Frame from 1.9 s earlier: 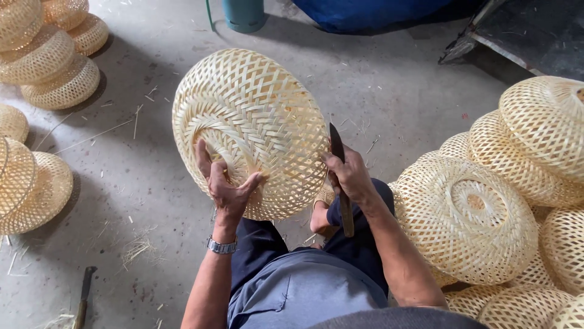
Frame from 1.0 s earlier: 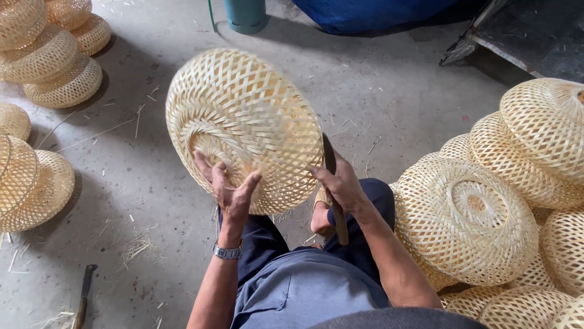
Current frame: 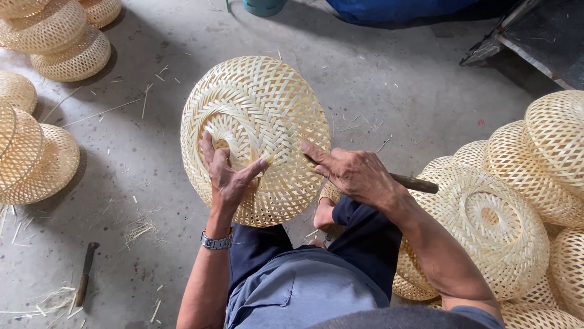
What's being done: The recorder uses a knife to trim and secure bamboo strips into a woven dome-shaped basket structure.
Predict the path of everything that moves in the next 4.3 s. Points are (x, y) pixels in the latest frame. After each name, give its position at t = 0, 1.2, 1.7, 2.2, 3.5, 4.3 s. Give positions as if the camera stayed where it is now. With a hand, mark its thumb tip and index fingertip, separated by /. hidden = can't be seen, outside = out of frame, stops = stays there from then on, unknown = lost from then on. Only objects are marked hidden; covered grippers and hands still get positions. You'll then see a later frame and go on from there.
woven bamboo dome basket: (255, 141) (267, 146) (259, 141) (248, 133) (238, 125) (265, 147)
knife with wooden handle: (370, 175) (364, 189) (374, 194) (350, 194) (333, 186) (355, 193)
left hand: (265, 165)/(239, 155) (286, 166)/(253, 158) (267, 154)/(246, 157) (274, 154)/(246, 154) (276, 155)/(245, 153) (281, 159)/(257, 160)
right hand: (316, 175)/(304, 141) (333, 174)/(328, 155) (338, 167)/(352, 136) (302, 176)/(305, 140) (302, 175)/(313, 139) (325, 174)/(322, 154)

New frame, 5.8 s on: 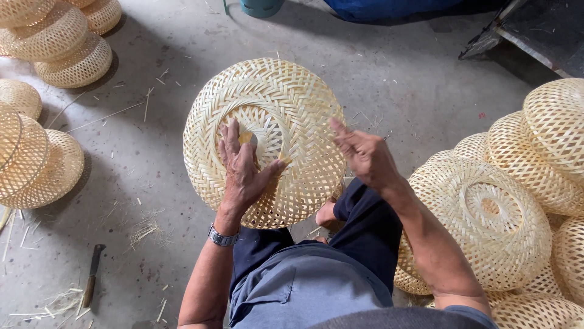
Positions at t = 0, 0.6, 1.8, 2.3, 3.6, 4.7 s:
woven bamboo dome basket: (265, 143) (260, 136) (259, 135) (256, 134) (241, 129) (262, 139)
knife with wooden handle: (368, 164) (364, 178) (376, 184) (367, 178) (365, 172) (382, 176)
left hand: (281, 165)/(255, 141) (299, 177)/(262, 143) (292, 176)/(256, 151) (292, 177)/(255, 143) (297, 177)/(265, 161) (284, 182)/(252, 154)
right hand: (333, 147)/(325, 128) (306, 199)/(294, 143) (323, 174)/(323, 133) (311, 176)/(297, 150) (320, 178)/(295, 132) (362, 123)/(356, 134)

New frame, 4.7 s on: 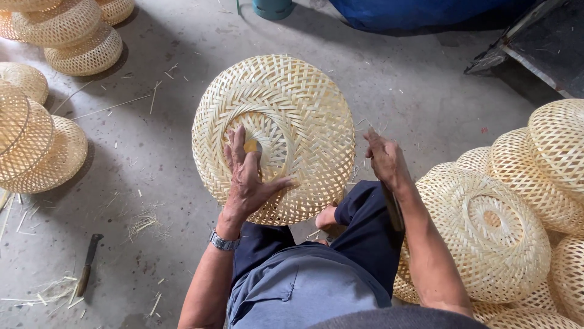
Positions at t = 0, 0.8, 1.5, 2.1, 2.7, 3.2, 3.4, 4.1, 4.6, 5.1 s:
woven bamboo dome basket: (273, 139) (275, 147) (270, 135) (264, 141) (261, 143) (258, 140) (258, 139) (262, 140) (264, 137) (268, 137)
knife with wooden handle: (388, 185) (363, 193) (358, 202) (330, 199) (331, 199) (357, 198) (366, 192) (360, 188) (360, 198) (348, 186)
left hand: (291, 184)/(262, 154) (271, 165)/(260, 164) (265, 151)/(252, 152) (270, 154)/(249, 159) (267, 154)/(249, 165) (270, 149)/(247, 157) (274, 149)/(248, 152) (278, 147)/(251, 150) (284, 147)/(256, 152) (270, 144)/(254, 146)
right hand: (372, 131)/(364, 141) (341, 164)/(340, 145) (333, 177)/(338, 155) (303, 188)/(302, 167) (301, 190)/(298, 171) (321, 180)/(326, 145) (315, 186)/(310, 155) (313, 185)/(295, 160) (318, 204)/(298, 171) (319, 170)/(333, 147)

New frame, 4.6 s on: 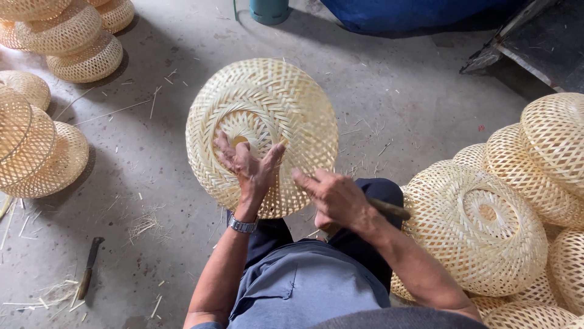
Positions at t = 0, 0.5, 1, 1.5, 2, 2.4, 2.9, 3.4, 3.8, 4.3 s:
woven bamboo dome basket: (262, 138) (266, 138) (262, 138) (261, 135) (260, 133) (262, 139) (254, 134) (249, 148) (243, 148) (243, 149)
knife with wooden handle: (358, 196) (345, 184) (346, 179) (345, 183) (342, 225) (352, 195) (337, 196) (394, 173) (336, 199) (314, 196)
left hand: (282, 147)/(255, 153) (268, 145)/(252, 147) (273, 151)/(247, 155) (274, 149)/(249, 155) (270, 146)/(246, 151) (266, 146)/(245, 149) (269, 148)/(243, 150) (249, 151)/(236, 151) (256, 163)/(232, 166) (259, 168)/(235, 171)
right hand: (317, 203)/(296, 171) (317, 169)/(330, 146) (307, 166)/(319, 159) (320, 162)/(320, 157) (294, 229)/(294, 208) (319, 180)/(322, 147) (291, 183)/(295, 144) (390, 123)/(385, 134) (317, 179)/(316, 174) (284, 182)/(287, 165)

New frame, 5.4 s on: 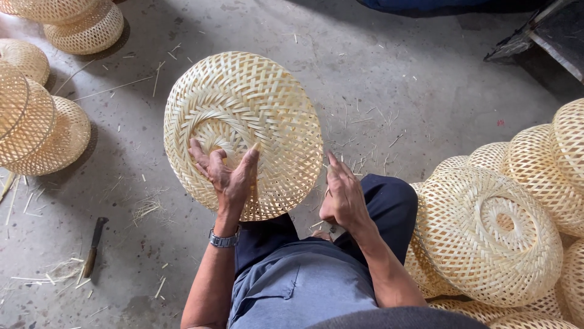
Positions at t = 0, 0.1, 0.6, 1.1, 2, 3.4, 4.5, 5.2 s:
woven bamboo dome basket: (244, 135) (245, 137) (248, 131) (241, 123) (251, 126) (277, 141) (277, 140) (262, 106)
knife with wooden handle: (336, 196) (334, 199) (324, 196) (326, 186) (337, 188) (372, 178) (386, 177) (360, 195)
left hand: (256, 153)/(231, 158) (252, 151)/(229, 156) (259, 154)/(236, 159) (268, 160)/(235, 161) (265, 155)/(239, 154) (258, 150)/(250, 155) (256, 149)/(249, 152) (266, 150)/(239, 149)
right hand: (321, 186)/(329, 163) (325, 187)/(326, 163) (306, 185)/(318, 147) (310, 174)/(333, 132) (320, 176)/(338, 140) (333, 183)/(319, 160) (344, 171)/(337, 153) (336, 167)/(339, 139)

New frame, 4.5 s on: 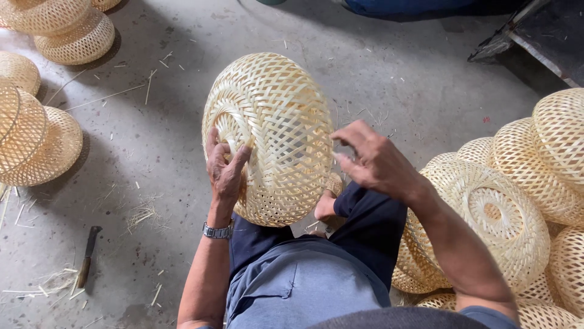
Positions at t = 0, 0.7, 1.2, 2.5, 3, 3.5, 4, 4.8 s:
woven bamboo dome basket: (267, 139) (249, 105) (254, 117) (236, 124) (237, 126) (250, 127) (254, 130) (277, 136)
knife with wooden handle: (374, 169) (350, 188) (351, 186) (341, 178) (352, 178) (361, 198) (341, 182) (373, 190)
left hand: (246, 149)/(241, 152) (256, 148)/(229, 149) (252, 151)/(234, 151) (264, 166)/(227, 164) (261, 165)/(225, 162) (249, 164)/(228, 157) (245, 168)/(230, 153) (250, 156)/(249, 147)
right hand: (333, 165)/(326, 148) (325, 162)/(327, 135) (319, 172)/(332, 150) (318, 164)/(334, 130) (336, 157)/(341, 134) (352, 161)/(357, 139) (319, 171)/(327, 135) (371, 150)/(377, 131)

